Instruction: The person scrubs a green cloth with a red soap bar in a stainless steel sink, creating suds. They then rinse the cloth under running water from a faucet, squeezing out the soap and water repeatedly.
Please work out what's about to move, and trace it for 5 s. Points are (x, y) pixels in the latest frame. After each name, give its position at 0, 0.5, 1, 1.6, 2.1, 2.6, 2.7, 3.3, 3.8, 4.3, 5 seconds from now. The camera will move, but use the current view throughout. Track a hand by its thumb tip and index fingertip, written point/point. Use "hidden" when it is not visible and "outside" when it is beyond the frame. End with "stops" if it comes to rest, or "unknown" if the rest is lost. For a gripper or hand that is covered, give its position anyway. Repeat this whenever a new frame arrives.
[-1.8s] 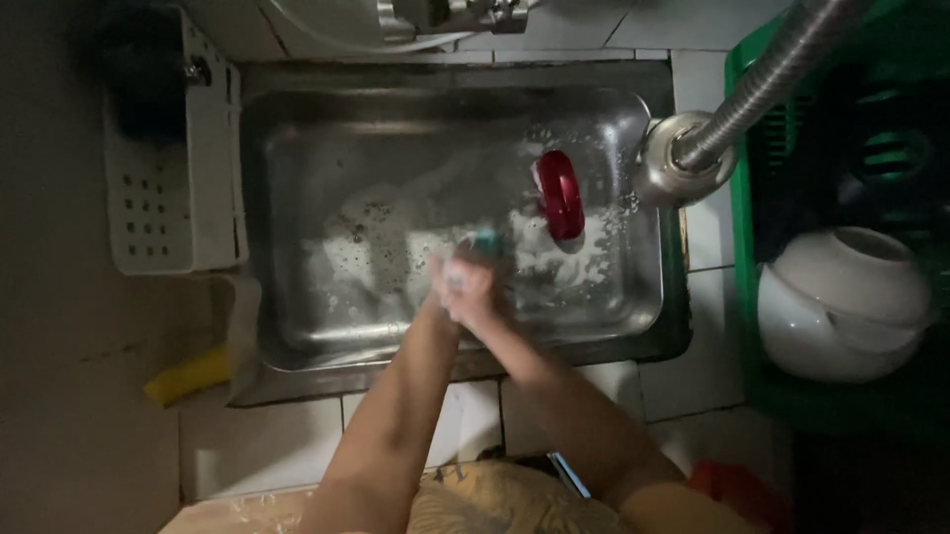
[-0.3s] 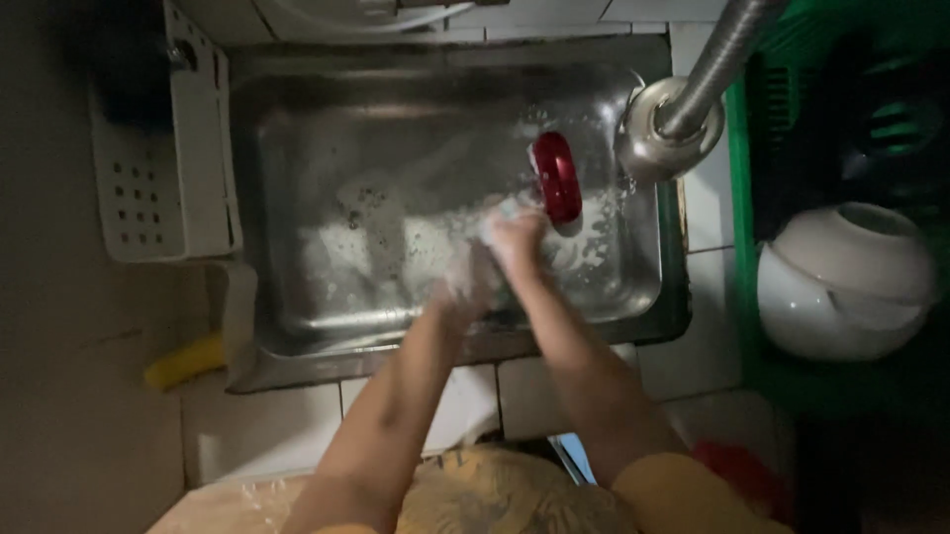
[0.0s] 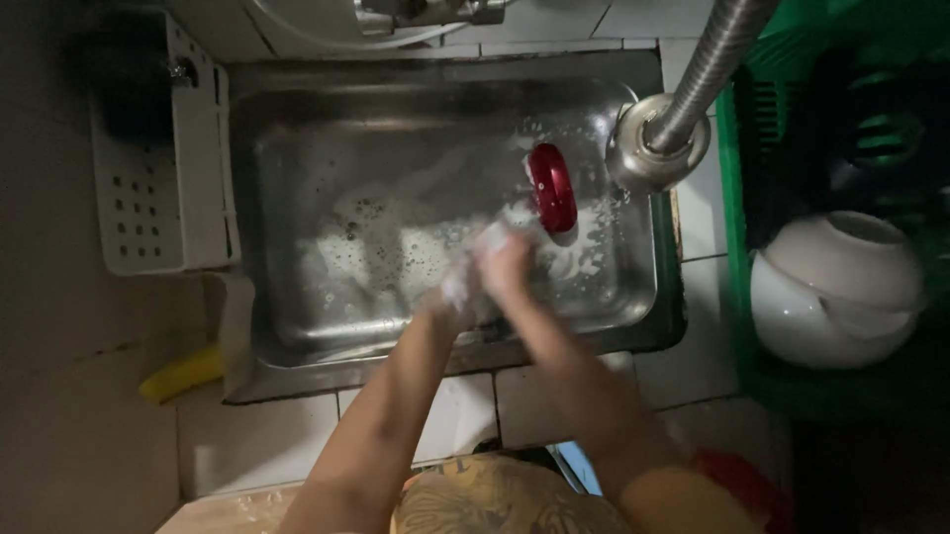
green cloth: (482, 267) (473, 269) (468, 249) (507, 269) (482, 258) (494, 246) (490, 243) (480, 276) (480, 255) (471, 263) (457, 274)
left hand: (464, 276)/(464, 271) (442, 239)/(450, 236) (434, 231)/(439, 221) (508, 299)/(494, 241) (440, 237)/(443, 237) (433, 256)/(446, 278) (446, 264)/(459, 285) (500, 271)/(481, 278) (448, 268)/(458, 265) (515, 255)/(503, 261) (423, 249)/(422, 239)
right hand: (486, 242)/(496, 252) (490, 296)/(489, 271) (491, 236)/(502, 231) (456, 242)/(474, 257) (506, 227)/(512, 224) (444, 261)/(460, 275) (453, 256)/(465, 266) (480, 230)/(476, 237) (495, 222)/(508, 232) (476, 226)/(481, 258) (494, 274)/(498, 255)

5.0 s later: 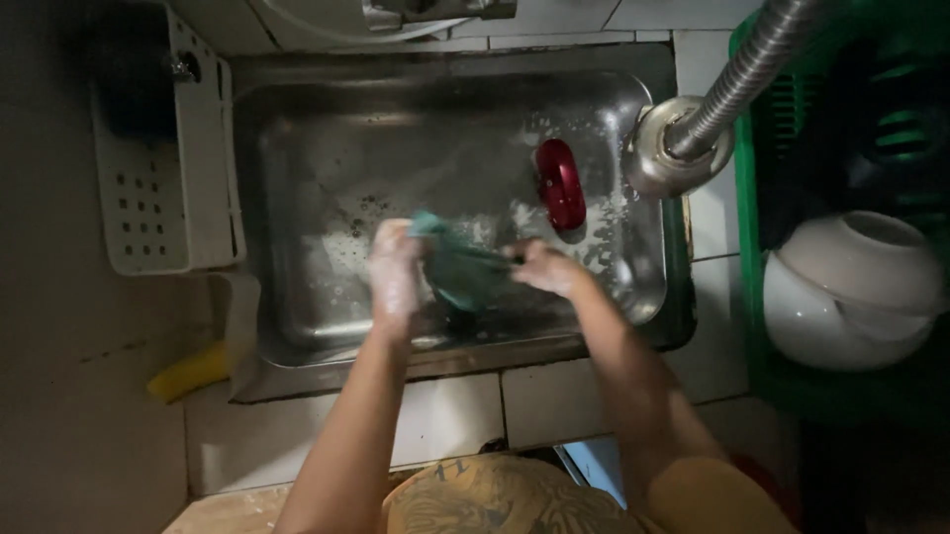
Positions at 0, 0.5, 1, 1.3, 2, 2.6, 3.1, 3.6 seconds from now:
green cloth: (460, 267) (496, 260) (480, 266) (480, 262) (480, 251) (490, 279) (480, 252) (510, 262)
left hand: (426, 241)/(424, 231) (475, 260)/(485, 266) (485, 203)/(508, 233) (512, 235)/(515, 247) (470, 226)/(478, 233) (493, 244)/(484, 234) (514, 256)/(504, 224) (536, 230)/(527, 228)
right hand: (497, 266)/(502, 247) (491, 225)/(499, 219) (482, 260)/(490, 242) (479, 244)/(481, 244) (512, 221)/(499, 210) (485, 210)/(501, 214) (471, 223)/(482, 232) (614, 183)/(606, 189)

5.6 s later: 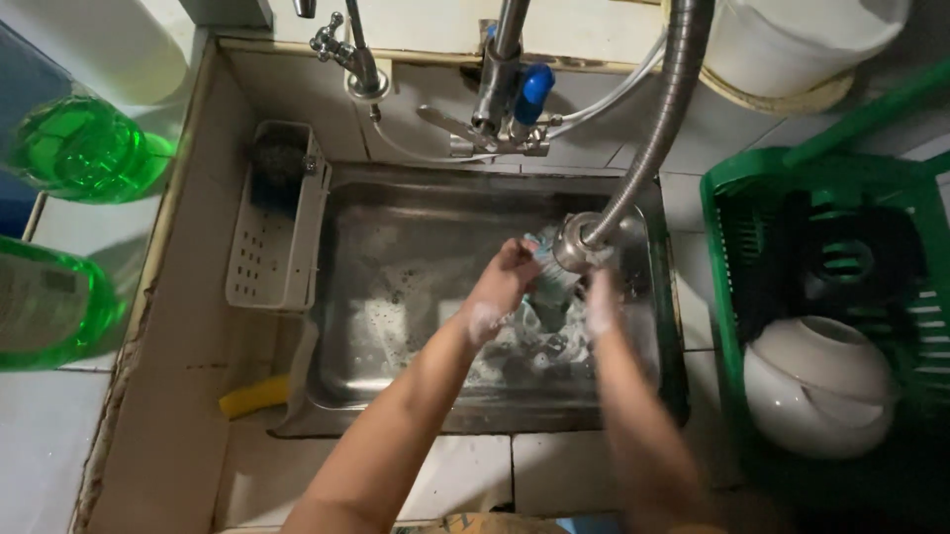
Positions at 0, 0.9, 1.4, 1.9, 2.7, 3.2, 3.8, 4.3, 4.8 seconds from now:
green cloth: (548, 282) (505, 270) (515, 278) (521, 292) (528, 311) (489, 303) (503, 337) (514, 323) (515, 312)
left hand: (540, 269)/(538, 256) (530, 291)/(520, 267) (491, 275)/(502, 281) (507, 263)/(500, 243) (529, 291)/(522, 301) (512, 295)/(511, 296) (469, 258)/(474, 241) (550, 281)/(539, 279) (543, 271)/(533, 277)
right hand: (596, 252)/(607, 257) (517, 245)/(533, 258) (500, 268)/(525, 263) (510, 255)/(521, 253) (500, 242)/(515, 251) (491, 235)/(501, 251) (541, 240)/(529, 240) (667, 169)/(660, 158) (641, 213)/(621, 192)

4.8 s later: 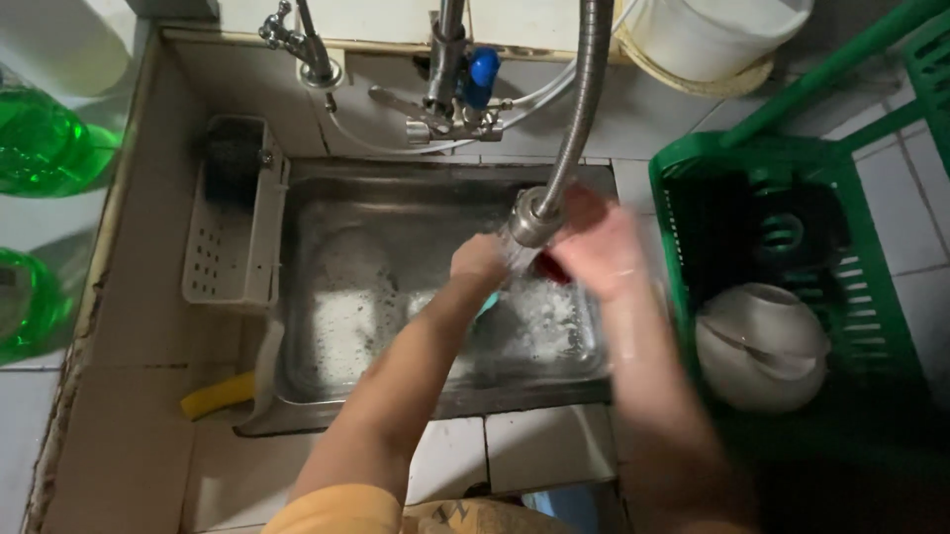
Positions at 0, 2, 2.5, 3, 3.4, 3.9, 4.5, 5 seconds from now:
green cloth: (488, 301) (492, 269) (493, 261) (498, 281) (501, 295) (503, 309) (448, 300) (399, 281)
left hand: (514, 259)/(504, 266) (519, 273)/(496, 248) (492, 248)/(497, 232) (450, 244)/(500, 259) (515, 245)/(532, 232) (481, 266)/(474, 265) (457, 283)/(452, 281) (410, 274)/(409, 261)
right hand: (603, 194)/(583, 175) (482, 242)/(507, 237) (480, 234)/(488, 258) (510, 227)/(530, 230) (492, 266)/(504, 264) (502, 231)/(532, 213) (520, 276)/(529, 286) (412, 459)/(391, 433)

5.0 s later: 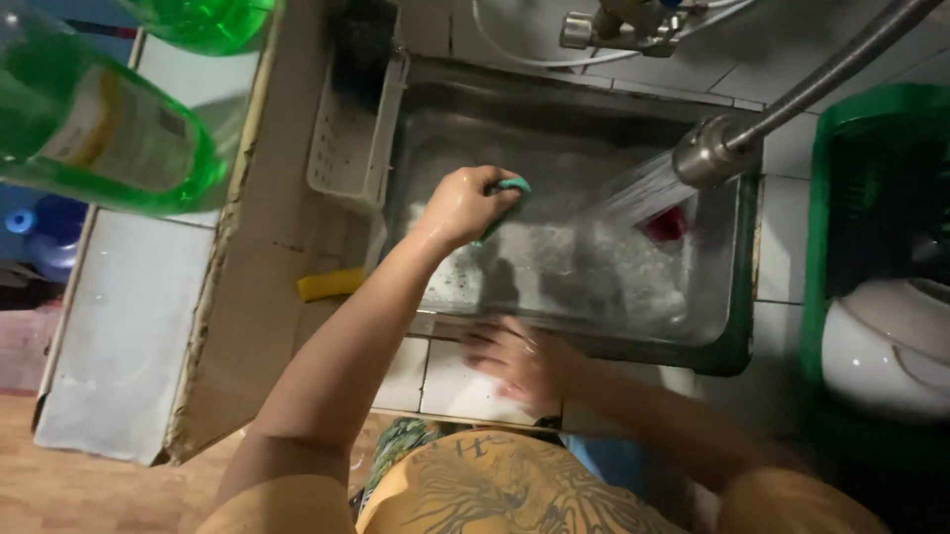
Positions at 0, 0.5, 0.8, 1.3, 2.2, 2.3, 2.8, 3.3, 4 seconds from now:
green cloth: (503, 200) (476, 193) (511, 207) (603, 211) (576, 242) (551, 257) (529, 245) (527, 257) (529, 261)
left hand: (518, 195)/(517, 181) (490, 191)/(490, 172) (517, 195)/(515, 181) (633, 177)/(621, 168) (598, 187)/(579, 210) (570, 208)/(555, 225) (553, 247)/(541, 242) (552, 249)/(541, 246) (552, 249)/(546, 249)
right hand: (485, 379)/(468, 351) (617, 152)/(607, 172) (658, 125)/(664, 156) (612, 218)/(612, 200) (607, 186)/(614, 185) (620, 205)/(624, 201) (654, 166)/(629, 144) (638, 176)/(612, 163) (628, 121)/(600, 103)

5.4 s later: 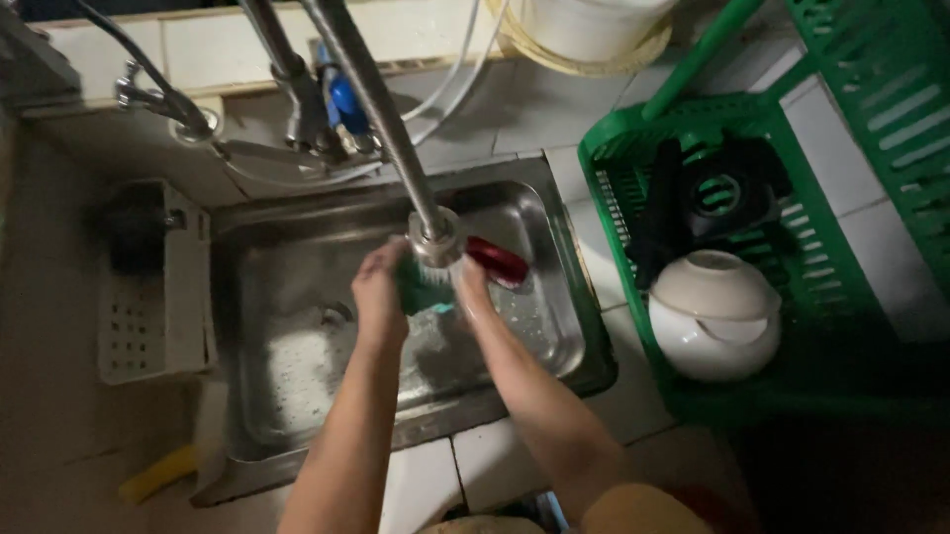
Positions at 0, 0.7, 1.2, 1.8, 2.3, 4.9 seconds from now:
green cloth: (423, 285) (443, 284) (461, 299) (460, 299) (479, 269) (422, 311)
left hand: (407, 256)/(415, 251) (413, 230)/(451, 241) (445, 294)/(445, 284) (456, 288)/(452, 298) (472, 262)/(455, 253) (417, 276)/(431, 279)
right hand: (448, 256)/(451, 252) (453, 232)/(459, 241) (461, 228)/(462, 233) (465, 255)/(478, 241) (479, 267)/(486, 260) (393, 290)/(419, 302)

